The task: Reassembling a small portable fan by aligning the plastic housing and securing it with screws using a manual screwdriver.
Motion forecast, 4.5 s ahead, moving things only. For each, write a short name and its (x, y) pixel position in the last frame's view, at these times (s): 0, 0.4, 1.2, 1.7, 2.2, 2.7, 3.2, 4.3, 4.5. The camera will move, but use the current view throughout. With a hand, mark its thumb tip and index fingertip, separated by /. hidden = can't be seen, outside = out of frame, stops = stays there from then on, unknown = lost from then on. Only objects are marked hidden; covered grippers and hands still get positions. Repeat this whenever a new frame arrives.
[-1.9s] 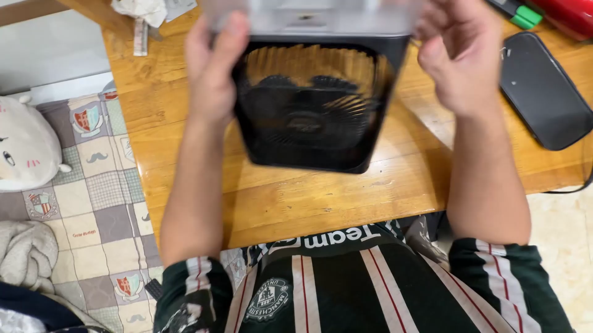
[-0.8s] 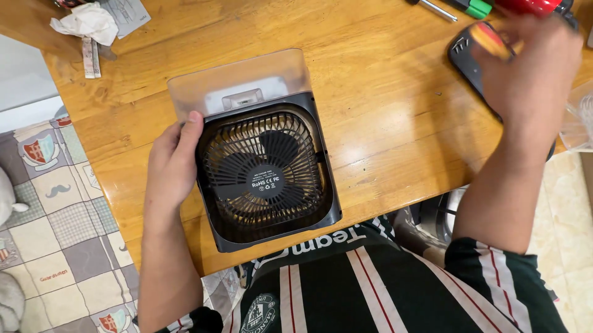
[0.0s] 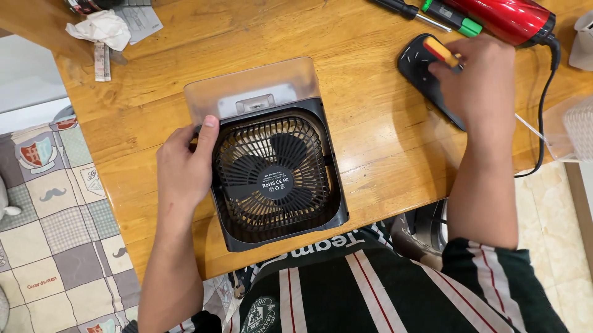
black portable fan with translucent tank: (268, 155) (269, 152) (267, 167) (267, 167) (267, 167) (267, 167) (268, 161) stops
yellow and red screwdriver: (451, 59) (430, 52) (433, 58) (376, 55) (459, 43) (427, 75) (459, 59) (403, 100) (403, 111)
tiny black screw: hidden hidden (332, 76) (330, 81) (320, 109) (319, 104) (320, 106) hidden hidden
left hand: (212, 119)/(201, 157) (214, 117)/(206, 149) (333, 93)/(337, 93) (331, 94)/(327, 92) (308, 114)/(317, 96) (315, 110)/(315, 93) (312, 108)/(320, 94) (305, 111)/(328, 101) (308, 110)/(334, 98)
right hand: (432, 65)/(438, 55) (424, 60)/(433, 54) (329, 69)/(344, 59) (338, 88)/(336, 67) (481, 71)/(472, 82) (430, 132)/(420, 130) (473, 67)/(413, 89) (424, 120)/(381, 99) (421, 122)/(380, 100)

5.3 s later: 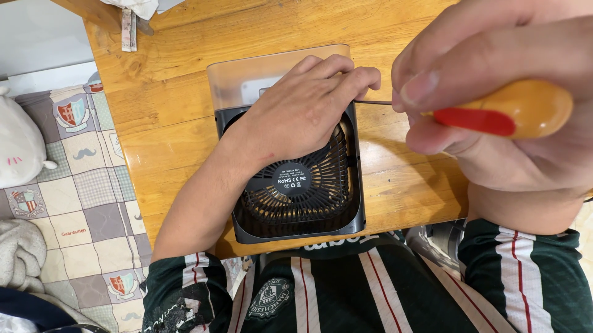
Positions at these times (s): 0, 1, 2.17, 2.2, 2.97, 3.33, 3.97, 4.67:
yellow and red screwdriver: (454, 114) (428, 105) (424, 42) (424, 40) (411, 63) (413, 54) (426, 56) (429, 43)
left hand: (332, 103)/(372, 87) (325, 108)/(369, 90) (334, 106)/(372, 85) (335, 105)/(373, 83) (350, 101)/(367, 82) (350, 100)/(371, 71) (345, 97)/(363, 88) (350, 99)/(366, 88)
right hand: (436, 128)/(408, 91) (397, 128)/(388, 92) (368, 72)/(388, 56) (370, 62)/(389, 63) (407, 40)/(402, 61) (412, 105)/(381, 109) (393, 60)/(444, 6) (383, 52)/(420, 24)

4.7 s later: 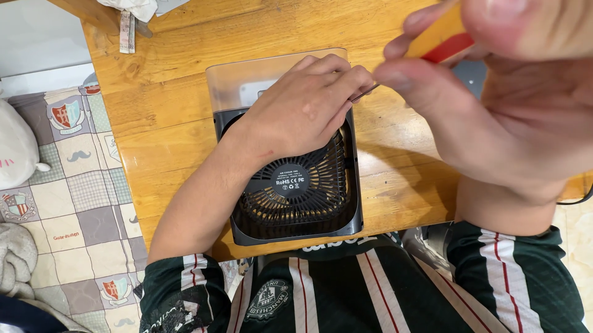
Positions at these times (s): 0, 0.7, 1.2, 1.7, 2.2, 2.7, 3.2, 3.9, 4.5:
yellow and red screwdriver: (427, 48) (424, 57) (403, 60) (416, 42) (426, 33) (411, 36) (419, 31) (429, 25) (422, 42)
left hand: (350, 102)/(365, 91) (348, 103)/(362, 94) (350, 102)/(362, 91) (352, 105)/(364, 88) (337, 97)/(358, 97) (349, 100)/(360, 96) (357, 98)/(362, 96) (350, 100)/(363, 97) (350, 101)/(360, 102)
right hand: (382, 56)/(418, 30) (375, 68)/(403, 21) (372, 81)/(393, 37) (377, 79)/(407, 67) (371, 48)/(407, 14) (371, 61)/(414, 8) unknown

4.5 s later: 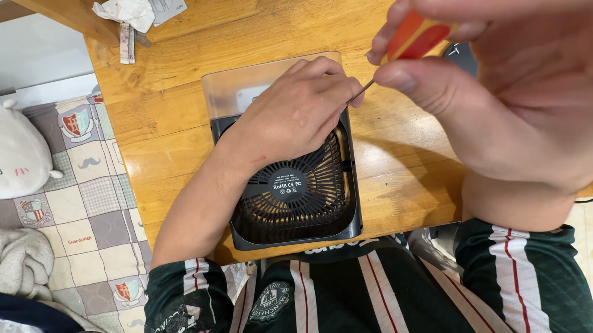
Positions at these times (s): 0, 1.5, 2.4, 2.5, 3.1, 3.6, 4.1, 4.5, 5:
yellow and red screwdriver: (408, 44) (411, 54) (406, 61) (391, 71) (408, 76) (414, 63) (413, 64) (416, 52) (432, 43)
left hand: (344, 104)/(354, 105) (343, 106)/(350, 110) (362, 104)/(358, 101) (362, 103)/(351, 102) (360, 103)/(346, 102) (342, 97)/(347, 105) (318, 104)/(354, 102) (321, 108)/(357, 101) (322, 108)/(356, 101)
right hand: (375, 59)/(383, 50) (371, 53)/(388, 29) (370, 65)/(394, 33) (372, 67)/(397, 35) (372, 69)/(403, 30) (374, 72)/(411, 31) (386, 82)/(432, 36) (384, 73)/(434, 23) (380, 67)/(424, 29)

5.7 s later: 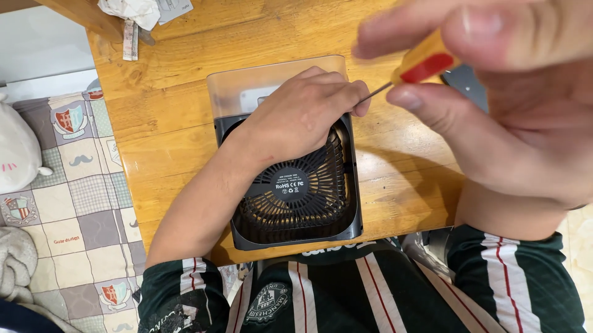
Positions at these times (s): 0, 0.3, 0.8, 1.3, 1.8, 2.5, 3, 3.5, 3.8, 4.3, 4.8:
black portable fan with translucent tank: (286, 155) (286, 156) (286, 155) (286, 156) (287, 155) (287, 156) (287, 156) (286, 155) (288, 154) (292, 153) (304, 180)
yellow and red screwdriver: (419, 65) (435, 54) (425, 35) (410, 39) (424, 39) (400, 43) (398, 44) (391, 40) (406, 47) (404, 46) (382, 82)
left hand: (324, 115)/(359, 109) (323, 116)/(355, 112) (330, 116)/(360, 102) (338, 109)/(360, 103) (332, 108)/(361, 104) (333, 112)/(368, 90) (326, 115)/(371, 90) (329, 117)/(366, 86) (335, 109)/(363, 100) (332, 110)/(331, 54) (300, 149)/(277, 116)
right hand: (414, 69)/(462, 14) (390, 74)/(419, 42) (367, 64)/(409, 50) (386, 72)/(406, 13) (389, 74)/(422, 8) (377, 85)/(390, 19) (373, 83)/(398, 23) (379, 68)/(425, 10) (379, 66)/(411, 21) (370, 54)/(400, 22) (405, 65)/(422, 42)

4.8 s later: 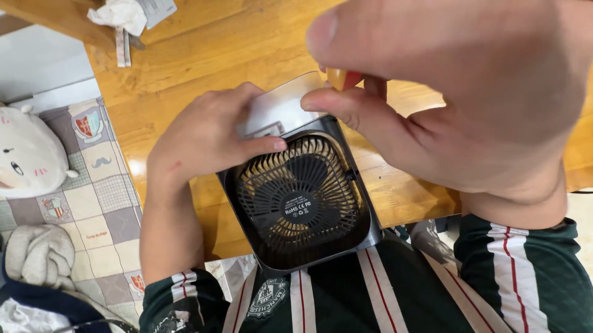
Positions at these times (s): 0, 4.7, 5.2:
black portable fan with translucent tank: (291, 178) (315, 172) (317, 173)
yellow and red screwdriver: (341, 80) (346, 52) (313, 43)
left hand: (284, 147)/(261, 115) (252, 113)/(263, 108) (251, 109)/(263, 106)
right hand: (362, 60)/(377, 34) (370, 48)/(371, 79) (337, 78)/(318, 80)

